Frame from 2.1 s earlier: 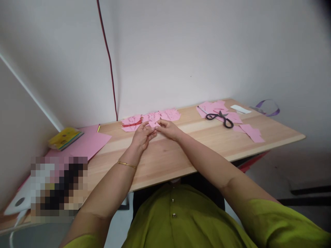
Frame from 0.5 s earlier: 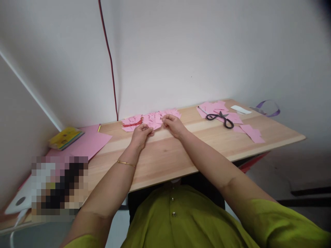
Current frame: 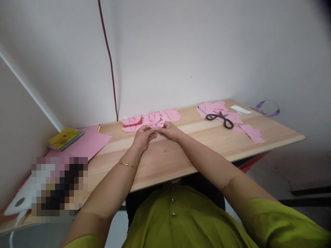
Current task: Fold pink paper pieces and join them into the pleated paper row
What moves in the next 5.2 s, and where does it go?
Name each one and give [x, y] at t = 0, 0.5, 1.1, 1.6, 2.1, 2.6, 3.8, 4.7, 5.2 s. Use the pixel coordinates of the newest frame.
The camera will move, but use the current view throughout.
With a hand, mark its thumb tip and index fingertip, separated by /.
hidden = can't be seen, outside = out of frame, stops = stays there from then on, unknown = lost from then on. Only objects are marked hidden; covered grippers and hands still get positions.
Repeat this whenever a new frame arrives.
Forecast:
left hand: [157, 129]/[152, 129] [152, 126]/[148, 127] [149, 123]/[146, 125] [154, 127]/[151, 130] [156, 129]/[152, 130] [156, 131]/[152, 131] [146, 125]/[141, 126] [155, 128]/[151, 128] [154, 128]/[149, 128]

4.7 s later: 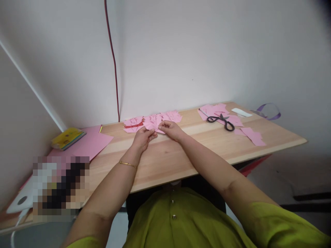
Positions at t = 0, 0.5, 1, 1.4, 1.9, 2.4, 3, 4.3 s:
small folded pink paper piece: [154, 126] [155, 126] [151, 125] [152, 126] [151, 125] [149, 126] stops
white pen with black tip: [204, 113] [204, 113] [200, 113] [201, 114] [188, 97] [162, 124] [162, 130] [164, 132]
right hand: [159, 128]/[160, 129] [165, 120]/[164, 122] [200, 113]/[203, 111] [202, 116]/[205, 113] [183, 98]/[184, 100] [156, 123]/[155, 121] [155, 124]/[154, 124] [155, 130]/[154, 130]

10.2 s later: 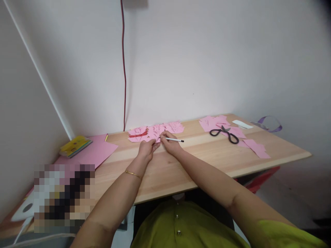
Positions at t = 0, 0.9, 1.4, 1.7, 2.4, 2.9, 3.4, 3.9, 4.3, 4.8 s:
white pen with black tip: [173, 139] [151, 157] [151, 157] [151, 157] [151, 157] [151, 157] [151, 157] [151, 157] [152, 156] [171, 159]
square pink paper sheet: [103, 150] [103, 150] [103, 150] [103, 150] [103, 150] [103, 150] [103, 150] [103, 150] [103, 150] [105, 142]
left hand: [158, 140]/[154, 138] [152, 137]/[146, 138] [153, 135]/[149, 138] [152, 134]/[148, 139] [152, 140]/[151, 143] [153, 143]/[152, 145] [153, 143]/[153, 146] [154, 143]/[154, 145] [122, 139]/[116, 139] unknown
right hand: [162, 136]/[161, 138] [163, 140]/[160, 136] [165, 133]/[165, 131] [167, 131]/[166, 130] [167, 136]/[167, 133] [173, 132]/[172, 130] [184, 131]/[183, 128] [180, 130]/[179, 130] [153, 157]/[146, 156] [173, 158]/[171, 159]

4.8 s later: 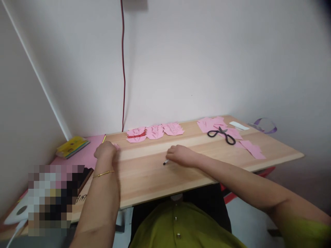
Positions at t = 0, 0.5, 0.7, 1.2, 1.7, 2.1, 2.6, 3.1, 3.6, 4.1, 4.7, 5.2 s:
white pen with black tip: [170, 160] [196, 134] stops
square pink paper sheet: [103, 143] [106, 134] [128, 131] [156, 138] [157, 138] [157, 137] [152, 133] [150, 130] [152, 128] [152, 128] [150, 128] [148, 131]
right hand: [171, 159]/[170, 160] [198, 136]/[194, 136] [185, 131]/[184, 130] [159, 137]/[163, 139] [164, 136]/[165, 138] [165, 135]/[163, 127] [163, 140]/[160, 135] [162, 139]/[161, 137] [162, 138]/[162, 138] [162, 135]/[166, 133] [162, 135]/[163, 138] [160, 139]/[161, 137]

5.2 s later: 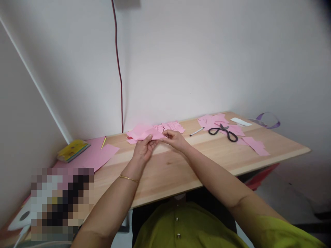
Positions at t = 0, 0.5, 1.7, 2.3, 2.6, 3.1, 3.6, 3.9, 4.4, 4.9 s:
square pink paper sheet: [146, 132] [144, 133] [146, 131] [150, 133] [152, 134] [154, 133] [158, 130] [156, 131] [158, 130] [152, 128]
left hand: [153, 135]/[150, 133] [155, 137]/[153, 134] [156, 137]/[154, 136] [161, 139]/[158, 136] [156, 136]/[152, 132] [157, 134]/[154, 140] [154, 132]/[156, 139] [166, 141]/[163, 146] [150, 133]/[149, 136] [155, 135]/[153, 137]
right hand: [160, 140]/[161, 138] [160, 138]/[162, 140] [160, 139]/[161, 139] [161, 136]/[163, 139] [162, 135]/[164, 138] [164, 132]/[165, 136] [167, 129]/[169, 134] [164, 130]/[167, 135] [167, 129]/[169, 134] [169, 128]/[168, 130]

